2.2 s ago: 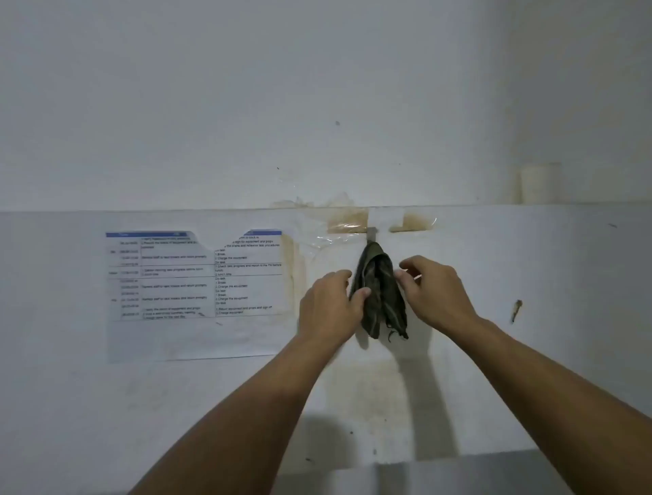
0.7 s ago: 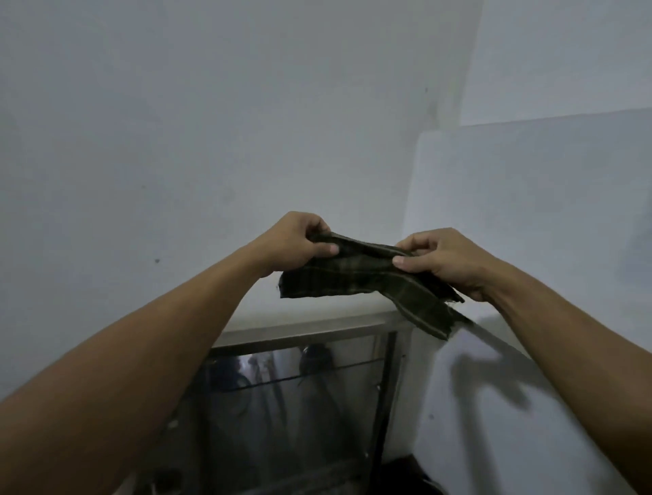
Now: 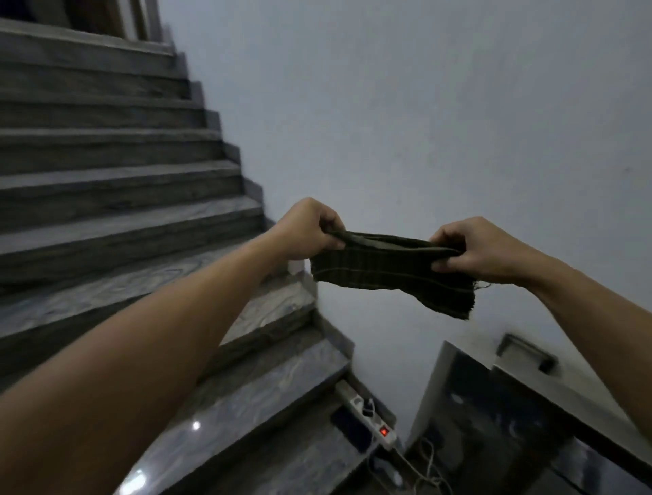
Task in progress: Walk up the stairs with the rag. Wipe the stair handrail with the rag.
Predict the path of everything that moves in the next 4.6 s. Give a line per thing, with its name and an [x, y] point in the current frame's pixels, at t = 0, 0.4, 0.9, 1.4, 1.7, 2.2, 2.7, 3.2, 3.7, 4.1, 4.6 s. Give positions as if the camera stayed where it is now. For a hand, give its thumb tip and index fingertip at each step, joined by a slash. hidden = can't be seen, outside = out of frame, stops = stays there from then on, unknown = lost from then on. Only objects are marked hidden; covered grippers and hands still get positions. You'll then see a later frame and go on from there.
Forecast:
dark green plaid rag: [390, 268] [188, 229] [71, 107] outside outside outside outside outside outside outside outside
left hand: [340, 246]/[343, 240] [123, 212]/[129, 209] outside outside outside outside outside outside outside outside outside
right hand: [433, 266]/[428, 259] [234, 207]/[222, 206] [110, 80]/[106, 76] outside outside outside outside outside outside outside outside

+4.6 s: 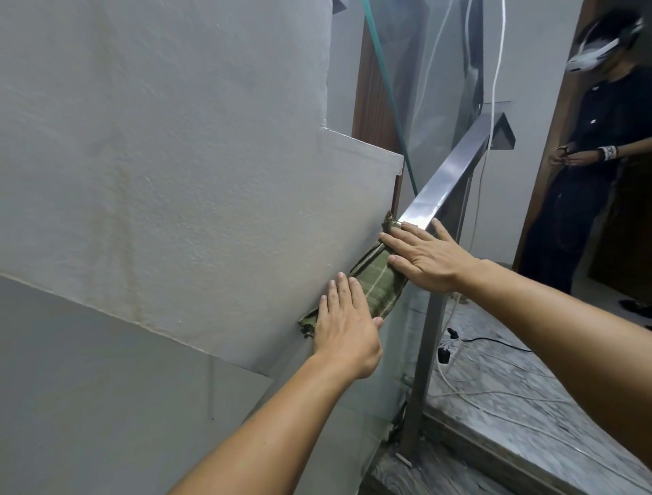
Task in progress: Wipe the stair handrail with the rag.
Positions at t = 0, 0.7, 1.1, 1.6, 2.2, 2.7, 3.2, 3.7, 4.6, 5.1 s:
dark green plaid rag: [373, 282] [317, 363] [233, 493] outside hidden hidden hidden hidden hidden hidden
left hand: [376, 312]/[349, 273] [315, 400]/[273, 359] outside/[183, 482] outside unknown
right hand: [390, 254]/[381, 231] [341, 344]/[320, 299] [275, 468]/[230, 431] outside unknown

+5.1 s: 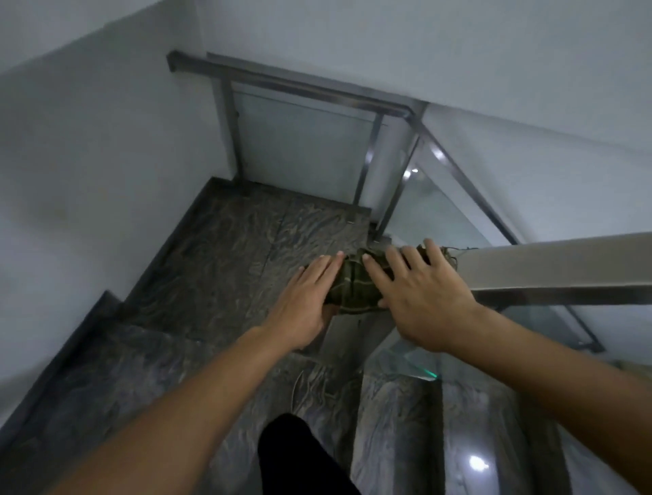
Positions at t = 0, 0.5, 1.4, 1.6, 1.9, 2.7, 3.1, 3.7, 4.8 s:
dark green plaid rag: [359, 283] [357, 283] [366, 276] [348, 277] [333, 275] [321, 289] [317, 284] [298, 312] [299, 304]
left hand: [333, 299]/[338, 249] [341, 306]/[343, 240] [323, 308]/[359, 276] [312, 302]/[350, 275] [305, 291]/[340, 259] [310, 303]/[337, 279] [311, 282]/[318, 282] [291, 292]/[309, 306] [299, 292]/[321, 289]
right hand: [377, 297]/[367, 248] [373, 299]/[372, 257] [377, 266]/[414, 237] [362, 258]/[403, 236] [345, 259]/[386, 244] [323, 262]/[358, 264] [313, 277]/[325, 279] [292, 321]/[301, 351] [284, 318]/[293, 340]

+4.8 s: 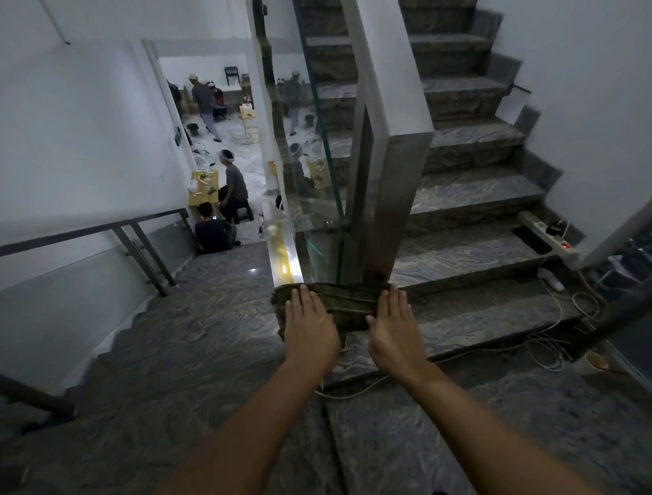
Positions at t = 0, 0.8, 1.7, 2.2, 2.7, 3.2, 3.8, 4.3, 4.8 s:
dark green plaid rag: [342, 306] [329, 305] [297, 284] [288, 271] [281, 257] [283, 260] [316, 308] [365, 306] [423, 318]
left hand: [330, 309]/[310, 285] [318, 299]/[297, 271] [295, 272]/[298, 246] [288, 262]/[295, 235] [284, 243]/[292, 220] [282, 247]/[279, 223] [296, 305]/[285, 275] [332, 364]/[339, 321] [390, 337]/[401, 303]
right hand: [371, 313]/[388, 290] [340, 328]/[349, 296] [292, 313]/[304, 287] [296, 302]/[289, 269] [284, 282]/[290, 252] [283, 289]/[288, 255] [350, 329]/[344, 301] [406, 316]/[391, 287] [456, 332]/[451, 329]

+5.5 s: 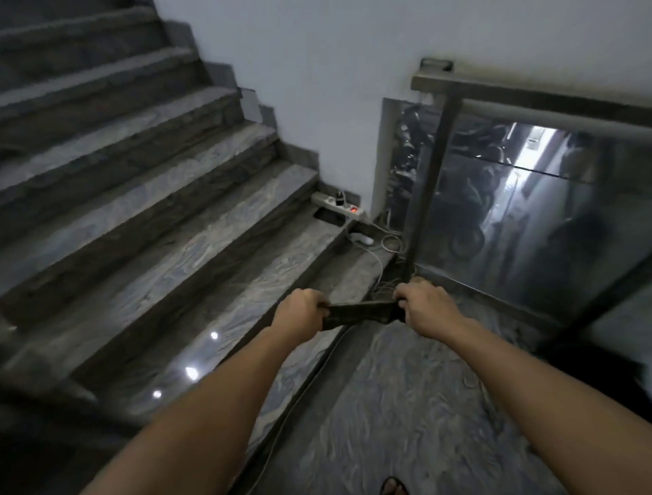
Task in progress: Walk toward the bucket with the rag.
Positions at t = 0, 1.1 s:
dark green plaid rag: [362, 312] [583, 289]
left hand: [325, 309]/[329, 311] [558, 270]/[556, 272]
right hand: [400, 299]/[394, 297] [623, 307]/[608, 305]

